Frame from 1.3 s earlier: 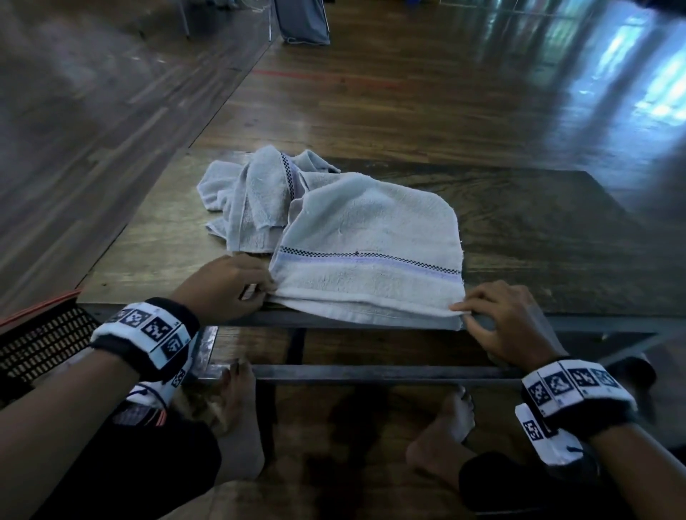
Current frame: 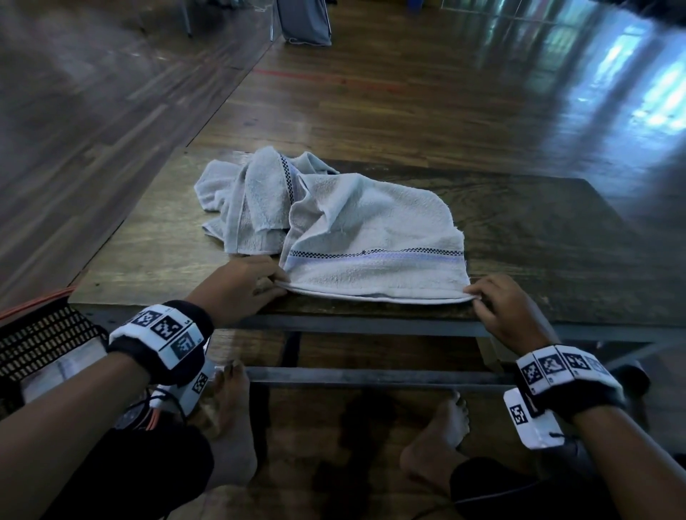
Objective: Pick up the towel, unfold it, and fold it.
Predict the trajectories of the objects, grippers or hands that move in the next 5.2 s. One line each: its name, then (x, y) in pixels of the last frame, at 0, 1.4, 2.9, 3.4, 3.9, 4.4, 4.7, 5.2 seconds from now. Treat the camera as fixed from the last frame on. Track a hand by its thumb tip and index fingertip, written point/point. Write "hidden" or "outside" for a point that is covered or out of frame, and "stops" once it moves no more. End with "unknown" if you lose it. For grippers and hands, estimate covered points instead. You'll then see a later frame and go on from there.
white towel with checkered stripe: (375, 241) (404, 237) (383, 264) (375, 285) (382, 261) (381, 268) stops
left hand: (282, 293)/(285, 284) (252, 186)/(254, 181) (277, 184)/(279, 177) (267, 290)/(273, 286) (287, 262)/(284, 260) (283, 291)/(291, 286) (282, 293)/(291, 289) (280, 314)/(290, 297)
right hand: (477, 303)/(468, 292) (560, 239)/(560, 222) (517, 217)/(513, 211) (472, 318)/(467, 310) (494, 271)/(490, 259) (487, 300)/(480, 289) (483, 310)/(476, 296) (482, 327)/(476, 301)

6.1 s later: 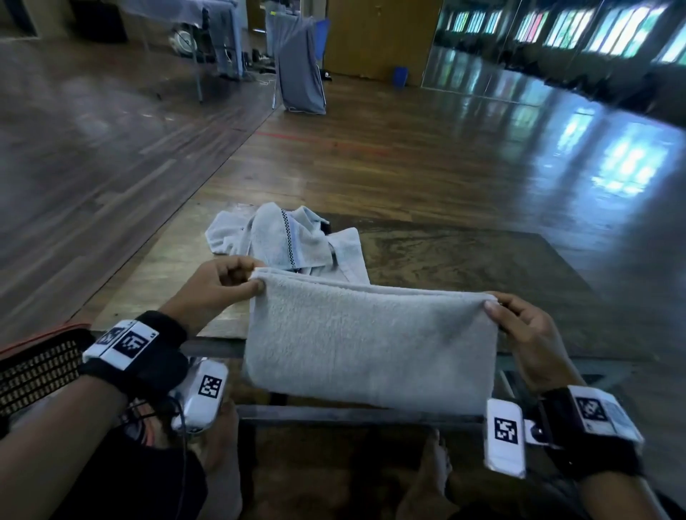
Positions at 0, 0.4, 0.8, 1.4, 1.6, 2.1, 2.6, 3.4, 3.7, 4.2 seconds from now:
white towel with checkered stripe: (372, 343) (354, 321) (360, 322) (359, 331) (362, 331) (361, 331) (360, 330) (355, 332) (363, 317) (359, 309)
left hand: (261, 285)/(267, 272) (266, 270)/(266, 277) (282, 268)/(278, 262) (327, 292)/(331, 290) (323, 289)/(321, 290) (318, 291)/(317, 293) (311, 287)/(313, 288) (286, 289)/(284, 286) (296, 254)/(296, 253) (419, 355)/(418, 343)
right hand: (488, 307)/(477, 298) (447, 299)/(443, 300) (452, 294)/(449, 289) (396, 303)/(394, 294) (397, 305)/(398, 300) (401, 302)/(399, 302) (406, 296)/(407, 297) (430, 309)/(428, 306) (445, 297)/(443, 296) (450, 310)/(444, 306)

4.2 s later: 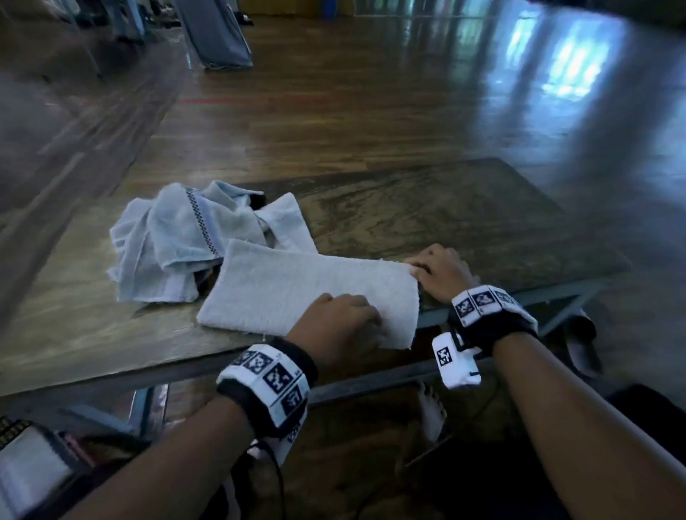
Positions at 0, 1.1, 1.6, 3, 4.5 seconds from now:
white towel with checkered stripe: (309, 289) (333, 288) (298, 294) (271, 313) (286, 334)
left hand: (382, 330)/(380, 315) (334, 291)/(331, 271) (253, 298)/(249, 293) (206, 294)/(207, 288) (240, 290)/(239, 286)
right hand: (412, 266)/(406, 261) (428, 243)/(421, 233) (323, 250)/(313, 245) (281, 274)/(289, 258) (306, 286)/(309, 277)

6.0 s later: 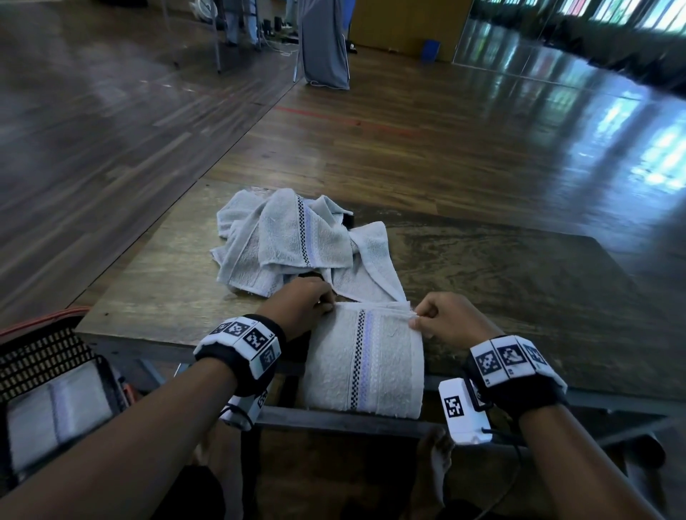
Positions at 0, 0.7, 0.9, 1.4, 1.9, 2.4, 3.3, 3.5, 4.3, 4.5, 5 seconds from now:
white towel with checkered stripe: (364, 359) (366, 360) (365, 357) (367, 353) (371, 357) (366, 349) (367, 350) (365, 352) (363, 341) (361, 348) (388, 392)
left hand: (329, 305)/(331, 304) (330, 303)/(331, 302) (326, 300)/(327, 299) (333, 295)/(338, 287) (346, 306)/(349, 307) (337, 294)/(335, 296) (340, 316)/(320, 291) (332, 320)/(307, 321) (328, 324)/(333, 324) (327, 327)/(336, 316) (239, 338)/(257, 306)
right hand: (409, 321)/(414, 319) (410, 325)/(405, 308) (406, 315)/(405, 310) (400, 311)/(407, 305) (405, 315)/(407, 313) (402, 308)/(403, 303) (390, 326)/(416, 307) (389, 336)/(418, 342) (401, 340)/(394, 329) (407, 343)/(405, 326) (576, 408)/(526, 352)

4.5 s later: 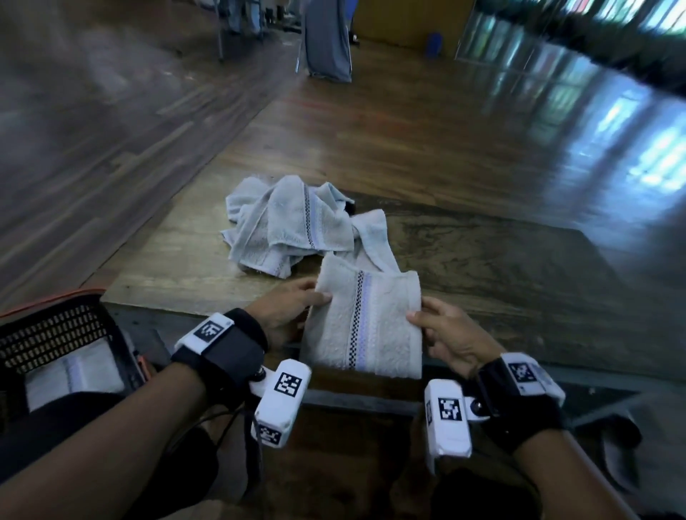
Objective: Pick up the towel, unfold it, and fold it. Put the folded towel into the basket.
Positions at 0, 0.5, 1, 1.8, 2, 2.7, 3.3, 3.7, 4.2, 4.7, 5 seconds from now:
white towel with checkered stripe: (362, 319) (390, 309) outside (69, 418) (65, 390) (69, 373) (61, 373) (77, 372) (63, 377) stops
left hand: (332, 299)/(340, 290) (288, 257)/(301, 235) outside (24, 434)/(35, 438) (27, 403)/(19, 401) (27, 388)/(24, 380) (33, 379)/(19, 361) (65, 370)/(53, 355) outside outside (1, 170)/outside
right hand: (403, 316)/(402, 303) (524, 316)/(492, 281) (172, 208)/(146, 180) (110, 387)/(102, 396) (102, 366)/(101, 370) (101, 351)/(106, 345) (83, 354)/(85, 333) (85, 366)/(95, 342) (59, 395)/(82, 389) (59, 249)/(146, 235) (252, 175)/(292, 182)

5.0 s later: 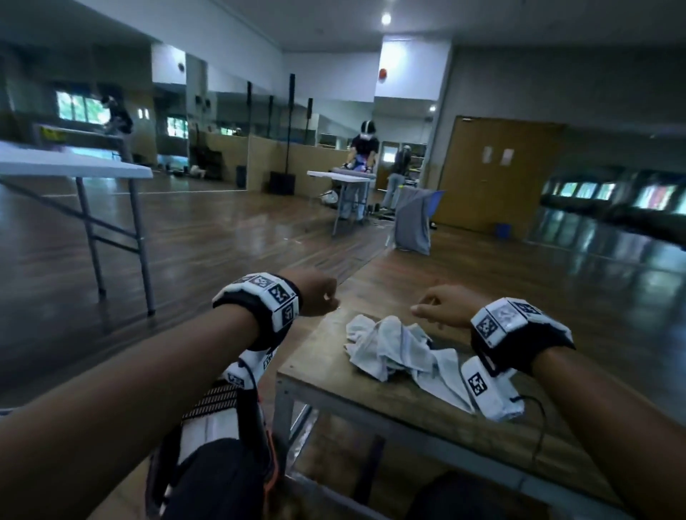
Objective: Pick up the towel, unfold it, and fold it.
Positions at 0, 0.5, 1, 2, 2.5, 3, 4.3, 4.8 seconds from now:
white towel with checkered stripe: (405, 350) (405, 350) (405, 335) (434, 349) (503, 385) (471, 362) (469, 397) (468, 401)
left hand: (337, 298)/(326, 295) (383, 345)/(377, 340) (392, 350)/(387, 352) (451, 264)/(442, 251) (494, 267)/(479, 274) (455, 223)/(453, 223) (419, 378)/(417, 379) (411, 387)/(414, 387)
right hand: (408, 308)/(417, 313) (446, 364)/(450, 369) (399, 360)/(400, 342) (493, 244)/(493, 245) (518, 281)/(517, 275) (644, 329)/(648, 341) (545, 436)/(538, 428) (533, 456)/(527, 452)

